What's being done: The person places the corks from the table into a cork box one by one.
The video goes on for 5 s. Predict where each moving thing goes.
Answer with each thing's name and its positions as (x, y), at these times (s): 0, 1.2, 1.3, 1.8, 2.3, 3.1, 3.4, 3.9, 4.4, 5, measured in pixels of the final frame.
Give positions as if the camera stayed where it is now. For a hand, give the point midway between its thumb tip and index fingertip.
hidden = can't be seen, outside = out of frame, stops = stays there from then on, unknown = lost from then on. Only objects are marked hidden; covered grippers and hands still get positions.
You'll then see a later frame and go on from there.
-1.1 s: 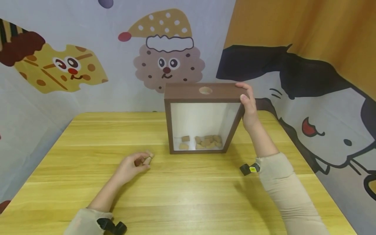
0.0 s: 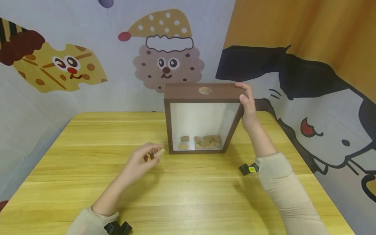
tan cork: (159, 153) (201, 83) (203, 82) hidden hidden (191, 143) stops
left hand: (162, 154) (202, 84) (205, 83) (207, 86) (204, 91) (164, 133) (153, 144) (148, 151) stops

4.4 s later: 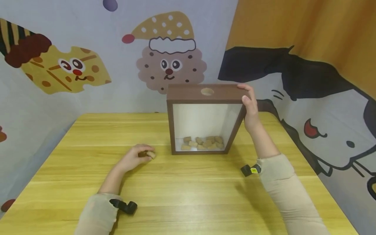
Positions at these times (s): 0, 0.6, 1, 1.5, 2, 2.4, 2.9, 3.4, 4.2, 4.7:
tan cork: (151, 155) (151, 152) (154, 145) (167, 132) (188, 102) (199, 79) (205, 82) (206, 84) hidden hidden
left hand: (153, 154) (154, 152) (156, 146) (168, 133) (188, 102) (201, 80) (208, 82) (208, 84) (210, 90) (197, 99)

